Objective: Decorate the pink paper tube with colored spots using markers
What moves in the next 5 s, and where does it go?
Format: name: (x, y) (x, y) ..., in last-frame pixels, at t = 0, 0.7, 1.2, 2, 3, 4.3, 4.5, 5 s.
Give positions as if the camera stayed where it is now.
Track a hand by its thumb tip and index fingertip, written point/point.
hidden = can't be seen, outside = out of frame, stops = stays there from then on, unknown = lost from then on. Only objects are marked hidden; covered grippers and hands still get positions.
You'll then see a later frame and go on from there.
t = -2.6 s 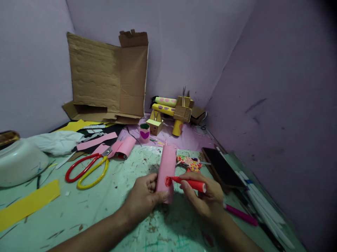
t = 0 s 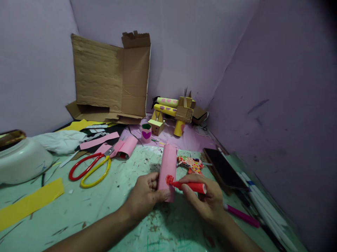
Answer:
red marker: (190, 186) (186, 188) (197, 181) (189, 183) (189, 180) (185, 186) (185, 186) (188, 183)
right hand: (184, 185)/(180, 184) (181, 187)/(177, 185) (191, 179)/(187, 180) (184, 181)/(180, 182) (184, 180)/(180, 178) (179, 185)/(176, 184) (180, 184)/(176, 183) (183, 183)/(179, 182)

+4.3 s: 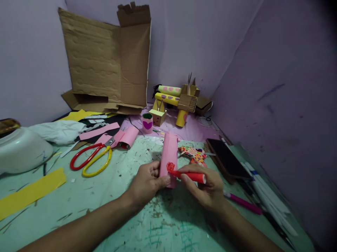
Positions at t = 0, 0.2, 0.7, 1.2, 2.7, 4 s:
right hand: (183, 175)/(179, 174) (183, 174)/(179, 172) (187, 172)/(182, 171) (185, 172)/(182, 171) (188, 171)/(185, 169) (184, 174)/(181, 171)

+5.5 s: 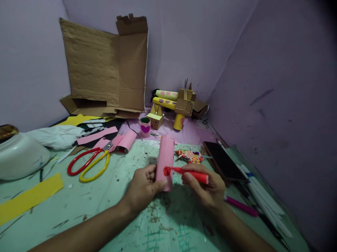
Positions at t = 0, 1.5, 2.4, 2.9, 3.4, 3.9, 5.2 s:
pink paper tube: (165, 163) (171, 181) (172, 181) (173, 182) (170, 179) (168, 177) (169, 177)
red marker: (191, 174) outside (236, 250) (235, 249) (256, 212) (208, 161) (191, 168)
left hand: (173, 182)/(170, 173) (175, 188)/(176, 183) (175, 190)/(176, 186) (176, 189)/(177, 186) (175, 184)/(173, 184) (173, 181)/(173, 179) (175, 180)/(176, 181)
right hand: (187, 171)/(184, 166) outside outside/(233, 248) (239, 246)/(233, 248) (253, 206)/(244, 205) (215, 159)/(204, 157) (191, 169)/(187, 167)

